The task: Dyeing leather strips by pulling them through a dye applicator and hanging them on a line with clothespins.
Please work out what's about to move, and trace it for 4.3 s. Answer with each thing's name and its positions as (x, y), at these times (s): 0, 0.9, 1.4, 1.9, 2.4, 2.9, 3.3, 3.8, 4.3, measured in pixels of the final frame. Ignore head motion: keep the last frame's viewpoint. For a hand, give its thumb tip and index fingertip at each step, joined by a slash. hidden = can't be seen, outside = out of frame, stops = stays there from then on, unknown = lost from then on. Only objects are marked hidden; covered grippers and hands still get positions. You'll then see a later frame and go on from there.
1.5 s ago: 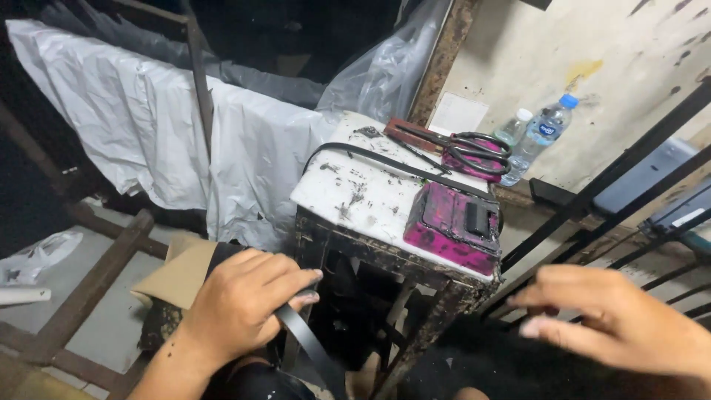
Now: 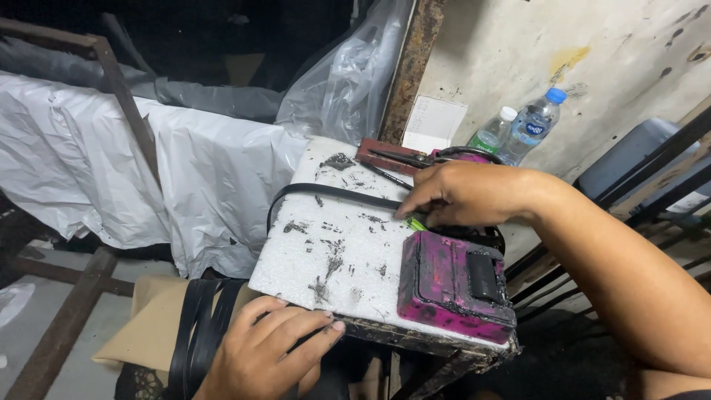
black leather strip: hidden (325, 361) (366, 310) (370, 313) (367, 311) (375, 315) (385, 325) (394, 323) (399, 324)
small green clothespin: (417, 224) (404, 220) (380, 272) (378, 269) (384, 269) (389, 275) (393, 283) stops
left hand: (306, 341)/(338, 329) (342, 291)/(345, 275) (355, 282)/(357, 265) (368, 278)/(357, 266) (367, 274)/(365, 264) (373, 274)/(364, 278) (349, 283)/(349, 295) (350, 288)/(377, 297) (381, 292)/(398, 264)
right hand: (430, 225)/(395, 219) (418, 220)/(398, 204) (372, 267)/(364, 258) (489, 351)/(464, 216) (484, 332)/(494, 218) (487, 327)/(506, 222) (484, 327)/(498, 220) (488, 328)/(505, 220) (483, 326)/(504, 214)

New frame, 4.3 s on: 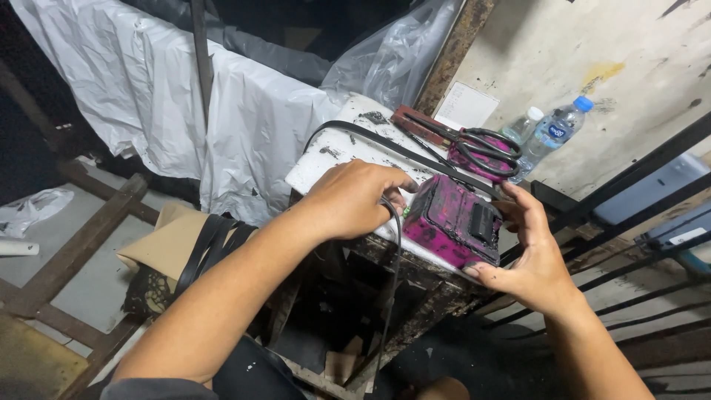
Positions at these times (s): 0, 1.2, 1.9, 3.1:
black leather strip: (398, 242) (391, 249) (411, 307) (454, 280)
left hand: (389, 211)/(408, 195) (372, 230)/(391, 208) (385, 313)/(400, 282) (349, 272)/(363, 250)
right hand: (468, 270)/(509, 181) (535, 337)/(518, 337) (442, 340)/(435, 317) (555, 333)/(553, 298)

